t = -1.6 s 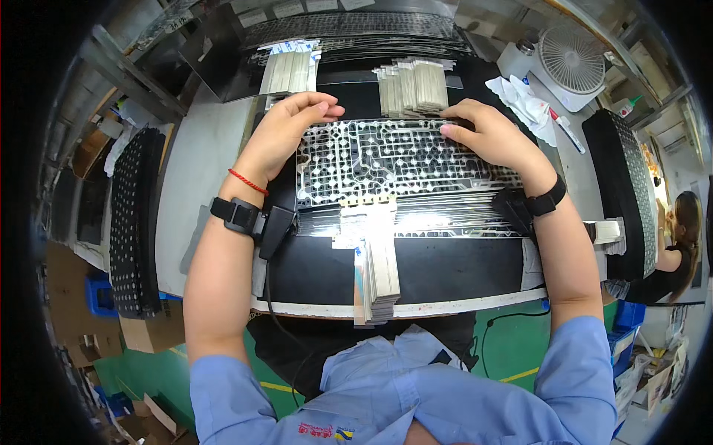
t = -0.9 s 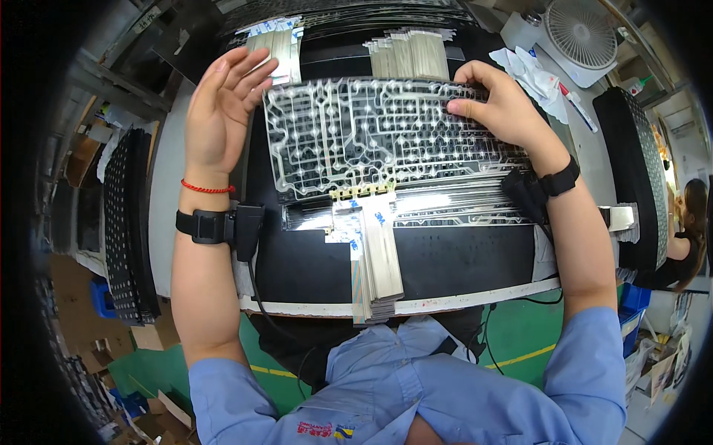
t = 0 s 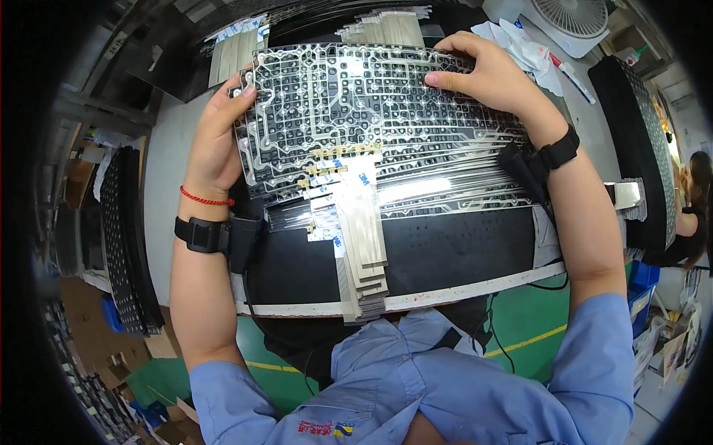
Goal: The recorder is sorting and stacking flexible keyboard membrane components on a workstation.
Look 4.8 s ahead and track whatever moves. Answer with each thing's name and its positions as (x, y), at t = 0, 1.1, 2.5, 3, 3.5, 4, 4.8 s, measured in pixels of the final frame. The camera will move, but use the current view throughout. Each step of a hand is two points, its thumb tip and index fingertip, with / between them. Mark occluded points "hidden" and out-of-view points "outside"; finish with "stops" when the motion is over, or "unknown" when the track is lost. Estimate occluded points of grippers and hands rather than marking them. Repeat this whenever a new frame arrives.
bunch of clear keyboard membranes: (379, 109) (381, 102) (376, 100) (378, 68) outside outside hidden
bunch of clear keyboard membranes: hidden hidden hidden (382, 152) (382, 152) (373, 129) (374, 117)
left hand: (254, 88)/(267, 65) (248, 87)/(263, 63) (238, 84)/(261, 69) (291, 82)/(290, 72) (174, 71)/(181, 64) (202, 79)/(213, 65) (260, 91)/(277, 57)
right hand: (427, 82)/(436, 58) (429, 77)/(445, 59) (449, 61)/(463, 55) (428, 56)/(446, 32) (426, 48)/(430, 34) (416, 97)/(425, 73) (417, 88)/(424, 62)

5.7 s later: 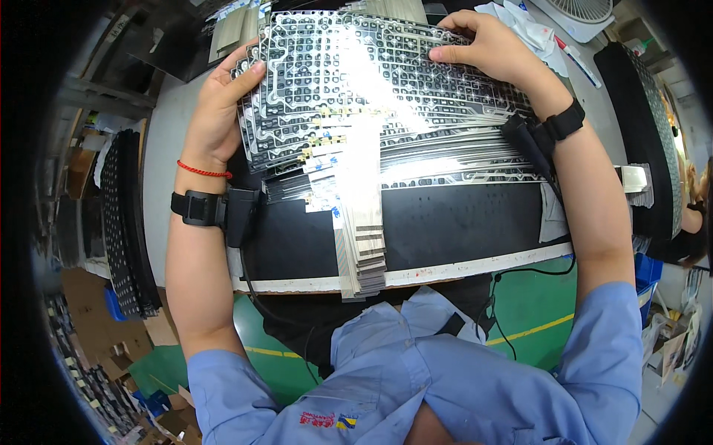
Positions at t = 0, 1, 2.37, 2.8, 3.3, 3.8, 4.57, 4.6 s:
bunch of clear keyboard membranes: (381, 78) (383, 78) (378, 85) (379, 89) (377, 68) (381, 59) stops
left hand: (262, 68)/(271, 43) (258, 70)/(266, 47) (248, 69)/(259, 48) (245, 69)/(258, 46) (253, 66)/(268, 44) (251, 62)/(267, 41) (239, 58)/(259, 49) (239, 58)/(259, 51)
right hand: (428, 57)/(438, 39) (439, 52)/(446, 40) (444, 48)/(456, 39) (443, 47)/(448, 39) (443, 48)/(448, 36) (452, 43)/(459, 31) (466, 34)/(471, 27) (464, 34)/(469, 27)

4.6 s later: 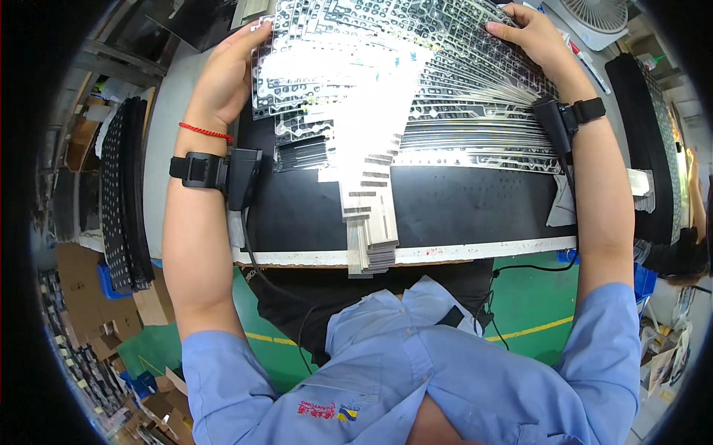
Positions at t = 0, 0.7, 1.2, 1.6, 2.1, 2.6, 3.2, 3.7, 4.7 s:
bunch of clear keyboard membranes: (407, 44) (387, 10) outside outside hidden hidden hidden hidden hidden
bunch of clear keyboard membranes: hidden (402, 92) (400, 84) (395, 74) (402, 62) (404, 58) stops
left hand: (263, 26)/(283, 22) (254, 14)/(269, 3) (210, 26)/(218, 18) (236, 17)/(265, 4) (291, 24)/outside (289, 31)/(304, 13) (282, 28)/(300, 14) (286, 30)/(300, 16) (289, 34)/(292, 12)
right hand: (487, 28)/(492, 22) outside (458, 60)/(458, 43) (461, 57)/(469, 40) (462, 51)/(469, 29) (467, 48)/(475, 35) unknown

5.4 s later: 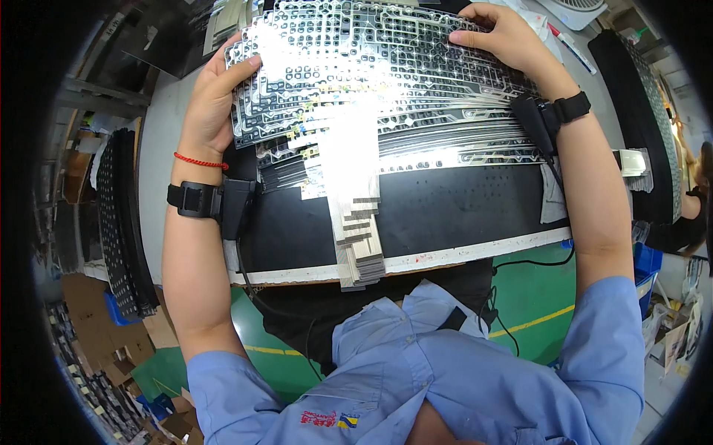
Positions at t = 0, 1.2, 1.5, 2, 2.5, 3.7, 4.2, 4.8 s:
bunch of clear keyboard membranes: (379, 62) (377, 57) (377, 54) (378, 55) (373, 55) (367, 42) outside outside
bunch of clear keyboard membranes: hidden hidden hidden hidden hidden (374, 115) (374, 115) (368, 95)
left hand: (257, 60)/(262, 33) (249, 52)/(262, 30) (251, 54)/(265, 34) (247, 54)/(261, 36) (238, 52)/(257, 38) (270, 46)/(277, 34) (168, 47)/(180, 36) (191, 51)/(206, 37)
right hand: (453, 40)/(462, 32) (456, 38)/(470, 31) (453, 38)/(465, 29) (454, 37)/(469, 27) (455, 33)/(467, 22) (434, 32)/(449, 2) (442, 22)/(444, 13) (433, 66)/(439, 42)

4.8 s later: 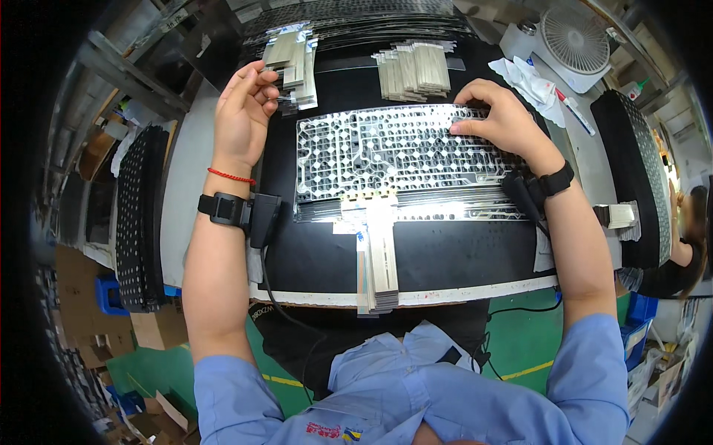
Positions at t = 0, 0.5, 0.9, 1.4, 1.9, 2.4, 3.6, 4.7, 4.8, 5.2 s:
bunch of clear keyboard membranes: (399, 149) (403, 131) (405, 125) (408, 124) (410, 119) stops
left hand: (247, 74)/(262, 64) (307, 90)/(323, 66) (309, 95)/(323, 78) (309, 92)/(321, 76) (312, 98)/(320, 79) (308, 94)/(315, 73) (303, 97)/(312, 74) (300, 91)/(314, 75) (298, 91)/(312, 74) (302, 91)/(318, 78)
right hand: (454, 129)/(461, 106) (456, 120)/(462, 100) (460, 118)/(467, 97) (464, 115)/(470, 96) (466, 113)/(475, 102) (468, 111)/(475, 96) (464, 114)/(472, 102) (467, 111)/(475, 98) stops

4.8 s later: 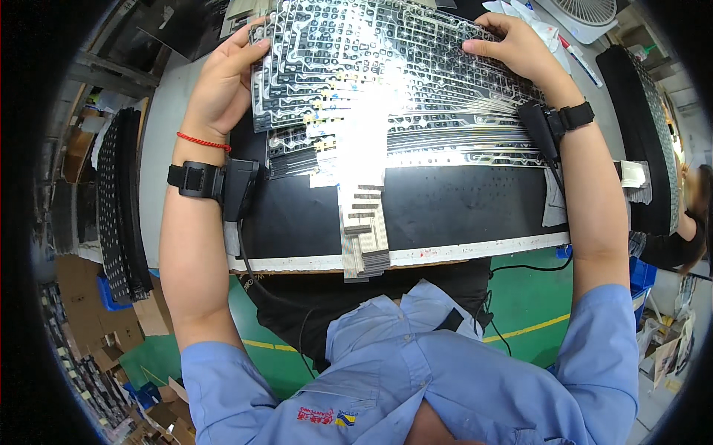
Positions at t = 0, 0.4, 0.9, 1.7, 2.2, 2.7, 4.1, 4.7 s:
bunch of clear keyboard membranes: (390, 56) (389, 58) (391, 55) (399, 23) (371, 4) outside hidden hidden
bunch of clear keyboard membranes: hidden hidden hidden hidden (387, 100) (386, 95) (390, 67) (390, 62)
left hand: (262, 40)/(279, 22) (266, 39)/(285, 25) (261, 38)/(280, 20) (266, 19)/(291, 32) (234, 16)/(250, 15) (188, 29)/(210, 17) (281, 35)/(294, 12) (278, 41)/(289, 23)
right hand: (462, 48)/(470, 37) (462, 48)/(469, 36) (465, 46)/(472, 36) (477, 28)/(487, 25) outside (446, 51)/(447, 40) (448, 58)/(452, 42) (453, 53)/(453, 37)

